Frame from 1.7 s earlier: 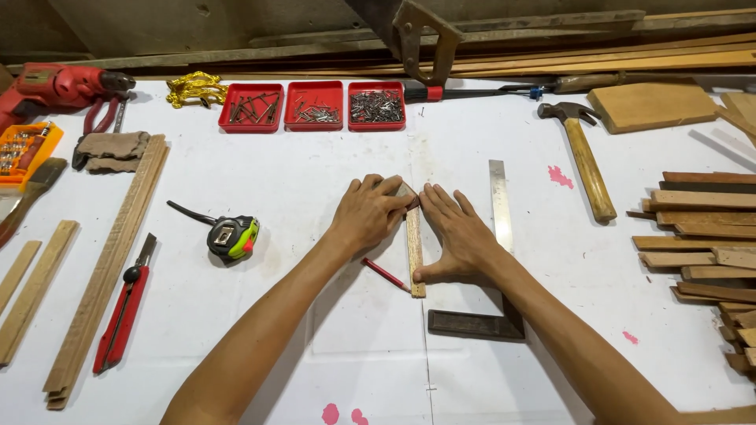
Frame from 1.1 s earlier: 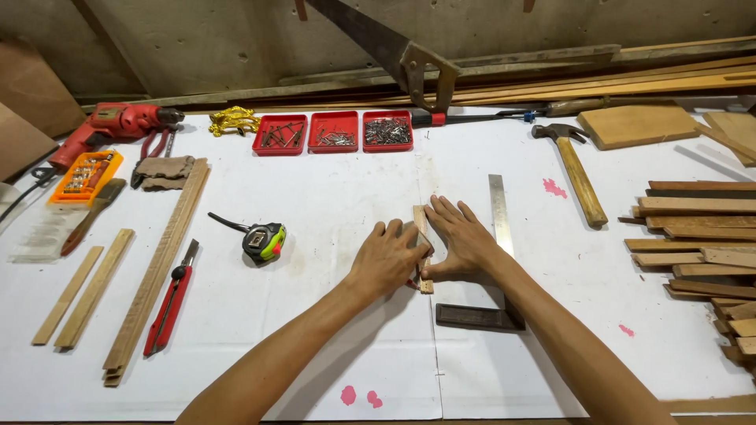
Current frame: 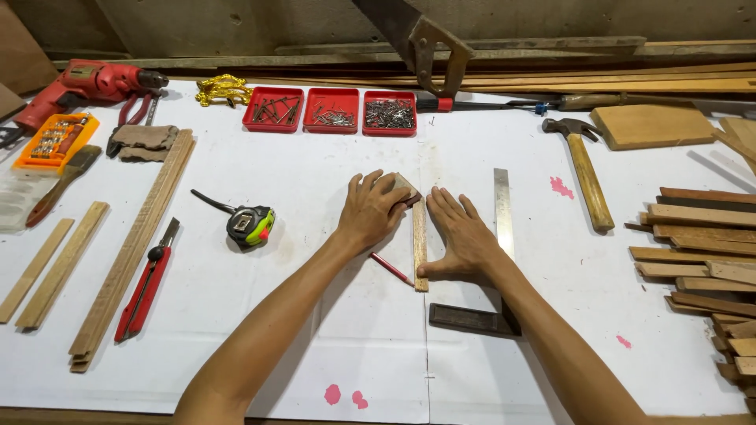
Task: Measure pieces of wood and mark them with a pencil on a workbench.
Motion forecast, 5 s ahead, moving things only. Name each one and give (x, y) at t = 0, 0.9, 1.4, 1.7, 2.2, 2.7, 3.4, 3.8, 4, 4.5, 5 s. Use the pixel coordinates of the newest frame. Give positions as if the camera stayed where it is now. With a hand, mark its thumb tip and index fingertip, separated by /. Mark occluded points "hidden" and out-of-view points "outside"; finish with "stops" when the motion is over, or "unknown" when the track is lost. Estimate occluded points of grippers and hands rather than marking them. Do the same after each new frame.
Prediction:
folded sandpaper: (402, 189) (380, 199) (372, 203) (372, 203) (389, 196) (419, 232) (414, 198) (417, 242) (415, 208) (408, 217) (407, 208)
left hand: (404, 207)/(406, 192) (415, 220)/(398, 225) (421, 238)/(405, 241) (424, 230)/(418, 223) (405, 221)/(395, 201) (424, 253)/(430, 238) (425, 219)/(427, 207) (426, 271)/(428, 253) (425, 236)/(427, 221) (417, 242)/(423, 230) (414, 232)/(418, 218)
right hand: (418, 280)/(434, 197) (426, 256)/(431, 204) (430, 254)/(431, 200) (425, 271)/(427, 198) (423, 279)/(425, 202) stops

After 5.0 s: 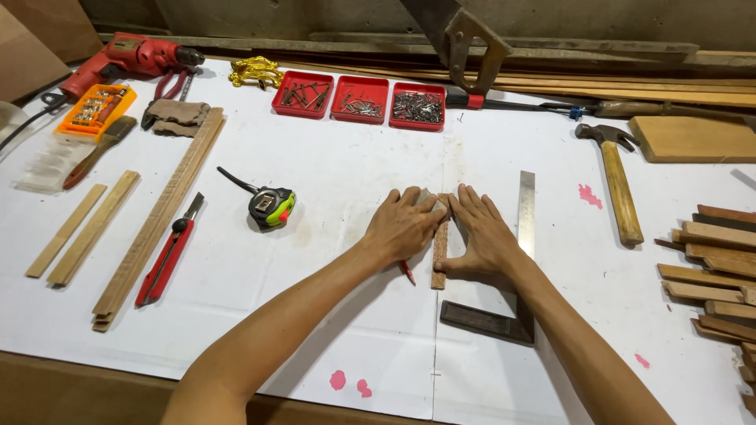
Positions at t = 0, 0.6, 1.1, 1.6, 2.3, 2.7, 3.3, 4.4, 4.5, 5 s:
folded sandpaper: (428, 201) (436, 229) (435, 190) (429, 208) (436, 184) (431, 228) (436, 186) (439, 182) (437, 188) (432, 227)
left hand: (432, 225)/(438, 213) (442, 263)/(441, 249) (440, 215)/(448, 202) (431, 235)/(440, 225) (445, 205)/(449, 195) (431, 257)/(439, 247) (445, 206)/(449, 199) (447, 204)/(456, 193) (448, 213)/(446, 206) (436, 256)/(444, 239)
right hand: (438, 273)/(454, 195) (440, 270)/(457, 198) (437, 270)/(463, 188) (438, 270)/(453, 194) (439, 268)/(464, 187) (440, 270)/(463, 192) (441, 267)/(465, 188) (441, 266)/(467, 187) (441, 266)/(466, 188) (441, 273)/(458, 194)

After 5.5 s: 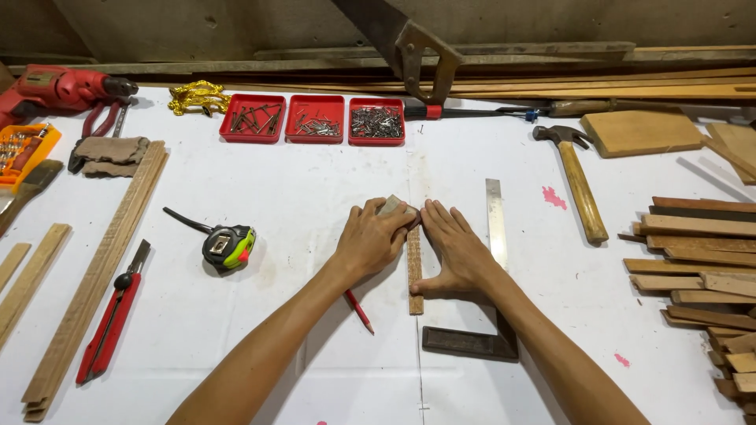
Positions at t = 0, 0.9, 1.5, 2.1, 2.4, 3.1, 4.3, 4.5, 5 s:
folded sandpaper: (395, 209) (380, 206) (367, 212) stops
short brown wood strip: (415, 263) (415, 261) (412, 253) (340, 265) (247, 268) (251, 288) outside outside outside
left hand: (406, 230)/(411, 215) (407, 246)/(393, 242) (416, 244)/(413, 251) (335, 256)/(342, 258) (238, 269)/(244, 264) (234, 300)/(226, 262) outside outside outside
right hand: (412, 297)/(428, 209) (417, 274)/(419, 221) (436, 279)/(430, 237) (366, 290)/(354, 240) (244, 320)/(256, 255) (287, 305)/(280, 289) (17, 385)/outside outside outside

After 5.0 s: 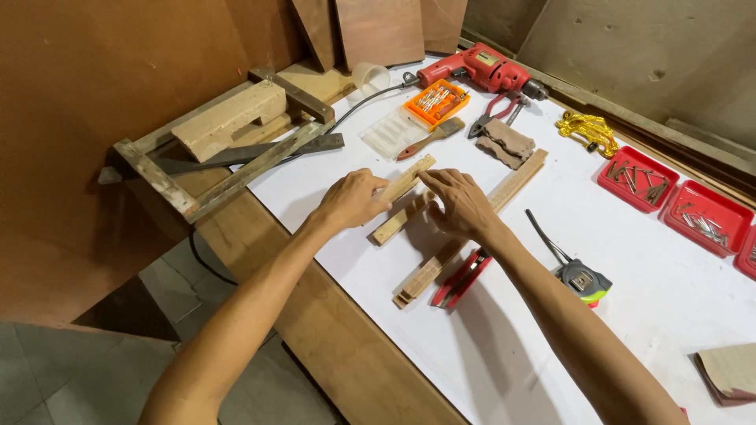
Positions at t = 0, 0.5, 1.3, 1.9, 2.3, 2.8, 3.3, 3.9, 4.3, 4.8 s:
short brown wood strip: (399, 185) (399, 182) (391, 195) (396, 197) (397, 195) (392, 207) stops
left hand: (388, 206)/(383, 187) (385, 194)/(384, 178) (379, 211)/(371, 197) (387, 211)/(380, 197) (386, 200)/(383, 203) (413, 226)/(390, 233) (565, 330)/(545, 321) outside outside outside
right hand: (436, 207)/(420, 168) (420, 183)/(411, 165) (433, 177)/(419, 174) (430, 185)/(424, 173) (432, 182)/(424, 175) (473, 235)/(484, 239) (622, 380)/(627, 374) outside outside outside

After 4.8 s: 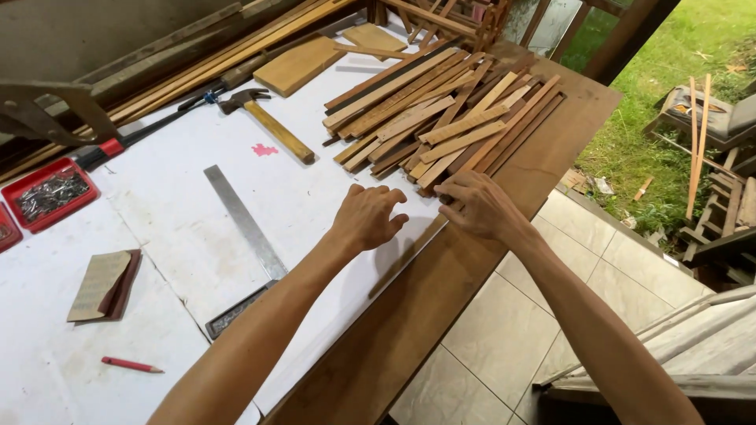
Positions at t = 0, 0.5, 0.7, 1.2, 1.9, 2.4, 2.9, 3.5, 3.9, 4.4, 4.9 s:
short pale wood strip: (464, 124) (464, 124) (463, 122) (459, 123) (451, 117) (362, 147) (222, 220) (125, 317) (123, 354) (116, 353) (124, 348)
left hand: (405, 220)/(400, 205) (429, 148)/(425, 137) (437, 127)/(434, 121) (446, 118)/(441, 119) (425, 122)/(426, 131) (353, 192)/(349, 204) (201, 271)/(209, 265) (68, 394)/(83, 373) (42, 415)/(63, 392) (55, 405)/(42, 394) (65, 398)/(62, 390)
right hand: (441, 210)/(438, 190) (473, 133)/(472, 116) (471, 114)/(465, 103) (467, 105)/(464, 101) (468, 110)/(465, 88) (362, 168)/(359, 155) (217, 245)/(189, 232) (90, 359)/(45, 355) (98, 377)/(77, 363) (97, 377)/(79, 360) (124, 357)/(110, 350)

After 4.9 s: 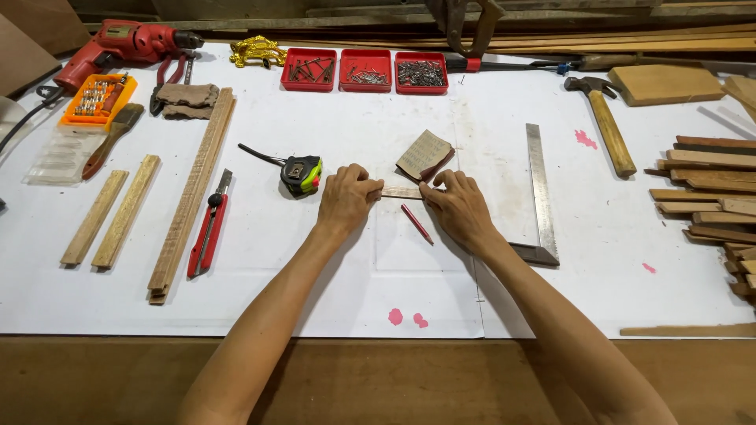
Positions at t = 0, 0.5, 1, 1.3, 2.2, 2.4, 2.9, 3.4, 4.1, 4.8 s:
short pale wood strip: (402, 191) (386, 192) (433, 189) stops
black and green tape measure: (301, 175) (301, 175) (304, 168) (308, 168) (308, 179) (345, 179) (402, 185) (408, 181) (417, 184) (339, 176)
left hand: (380, 194)/(381, 188) (364, 210)/(365, 178) (316, 177)/(291, 130) (307, 182)/(285, 133) (312, 198)/(302, 157) (369, 203)/(350, 172) (433, 196)/(435, 186) (438, 181)/(432, 185) (444, 178)/(435, 185) (356, 174)/(355, 175)
right hand: (427, 200)/(422, 188) (408, 198)/(407, 176) (331, 171)/(322, 148) (317, 159)/(315, 141) (324, 177)/(329, 167) (368, 185)/(370, 176) (471, 195)/(480, 196) (467, 185)/(470, 187) (457, 188)/(465, 188) (454, 191)/(467, 193)

